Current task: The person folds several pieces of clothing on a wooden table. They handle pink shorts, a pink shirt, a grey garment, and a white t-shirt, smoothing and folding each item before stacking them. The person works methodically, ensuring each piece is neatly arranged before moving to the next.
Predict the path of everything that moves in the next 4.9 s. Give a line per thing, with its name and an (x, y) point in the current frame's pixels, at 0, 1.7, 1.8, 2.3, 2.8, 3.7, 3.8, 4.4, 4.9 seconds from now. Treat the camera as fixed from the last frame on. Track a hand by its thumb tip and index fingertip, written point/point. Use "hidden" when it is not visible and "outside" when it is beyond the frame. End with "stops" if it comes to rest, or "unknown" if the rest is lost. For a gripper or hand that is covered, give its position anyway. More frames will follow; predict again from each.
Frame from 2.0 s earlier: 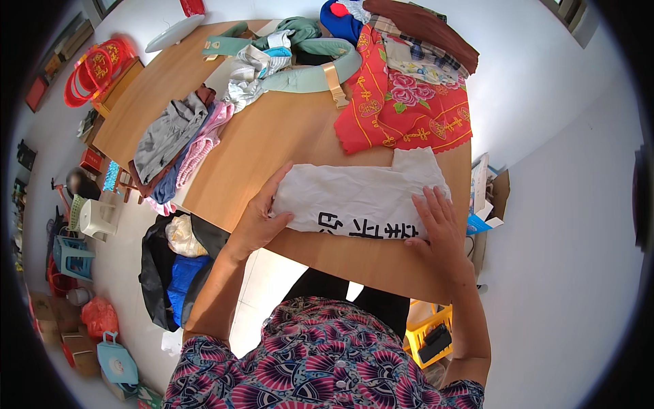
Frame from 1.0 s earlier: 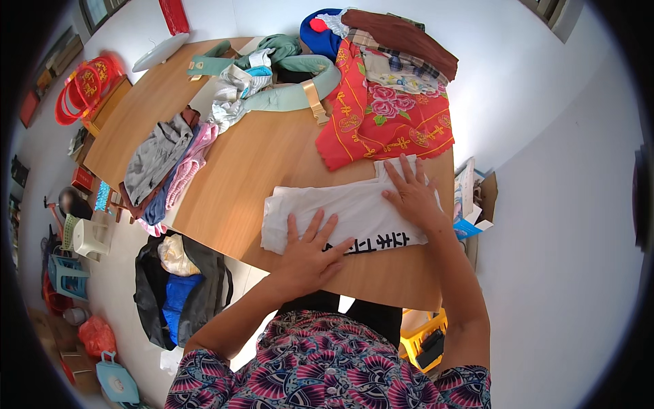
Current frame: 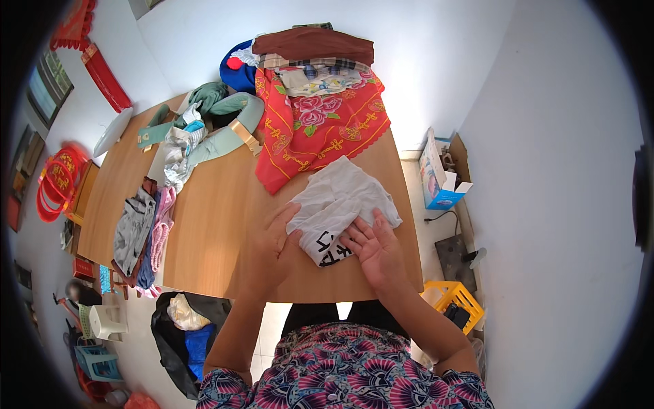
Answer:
white t-shirt with black characters: (340, 208) (347, 203) (340, 202) (332, 201) (347, 204) (331, 37) (311, 4) (294, 42) (295, 41)
left hand: (298, 235)/(297, 207) (358, 275)/(367, 237) (356, 277)/(364, 239) (355, 275)/(366, 238) (333, 262)/(344, 232) (280, 25)/(294, 17) (268, 10)/(280, 2) (268, 153)/(271, 134) (271, 193)/(263, 164)
right hand: (377, 219)/(373, 207) (368, 170)/(370, 159) (353, 189)/(348, 171) (338, 206)/(333, 173) (379, 242)/(363, 215) (353, 16)/(344, 13) (339, 2)/outside (325, 66)/(316, 49) (240, 134)/(232, 118)

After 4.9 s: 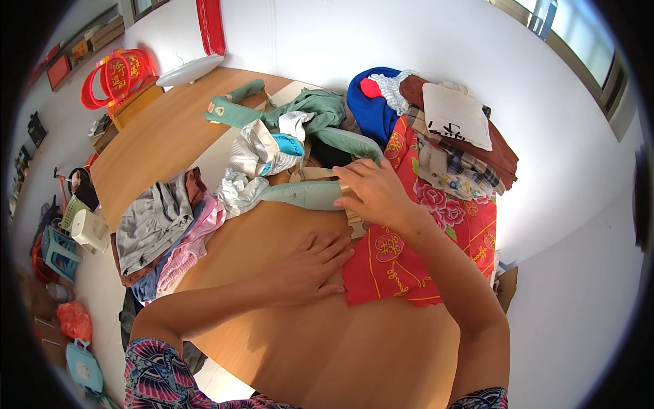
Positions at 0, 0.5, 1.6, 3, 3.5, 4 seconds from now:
white ruffled bib: (240, 192) (240, 192) (240, 192) (441, 387) (408, 392) (397, 406)
left hand: (344, 289)/(351, 248) (345, 286)/(353, 245) (347, 287)/(354, 248) (405, 337)/(412, 327) (344, 354)/(351, 340) (314, 353)/(301, 361)
right hand: (343, 195)/(343, 168) (370, 153)/(387, 146) (268, 175)/(264, 164) (496, 345)/(489, 319) (453, 378)/(469, 337) (471, 389)/(477, 390)

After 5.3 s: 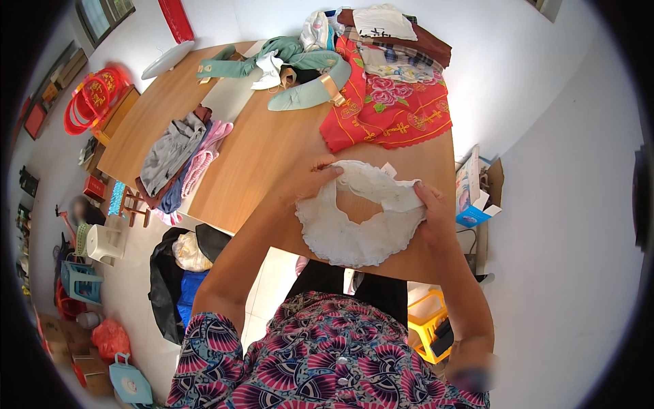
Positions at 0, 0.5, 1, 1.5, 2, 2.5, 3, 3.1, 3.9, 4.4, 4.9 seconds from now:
white ruffled bib: (358, 220) (385, 224) (368, 211) (354, 184) (381, 97) (394, 20) (382, 34) (383, 34) (373, 25) stops
stack of folded grey, brown and pink clothes: (179, 158) (179, 158) (179, 158) (179, 158) (179, 158) (179, 158) (179, 158) (179, 158) (179, 158) (179, 158) (194, 169)
left hand: (338, 172)/(341, 167) (362, 227)/(358, 197) (337, 203)/(347, 193) (314, 184)/(317, 170) (331, 80)/(340, 75) (372, 9)/outside (380, 61)/(375, 31) (381, 60)/(374, 32) (235, 220)/(227, 194) (184, 190)/(175, 167) (172, 190)/(151, 210)
right hand: (418, 182)/(404, 182) (433, 183)/(410, 183) (428, 175)/(424, 152) (405, 162)/(404, 151) (433, 96)/(431, 91) (438, 29)/(448, 24) (391, 51)/(396, 31) (391, 52)/(395, 31) (321, 140)/(311, 107) (307, 124)/(307, 113) (233, 159)/(243, 165)

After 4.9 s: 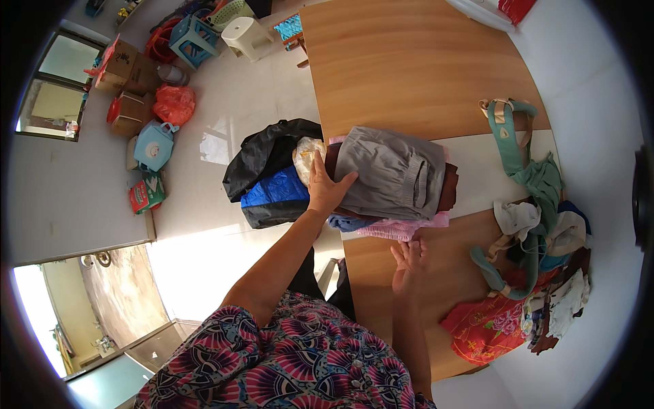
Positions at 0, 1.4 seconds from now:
stack of folded grey, brown and pink clothes: (391, 177) (391, 193)
left hand: (357, 176)/(321, 151) (351, 208)/(349, 204)
right hand: (416, 244)/(418, 235) (397, 218)/(409, 213)

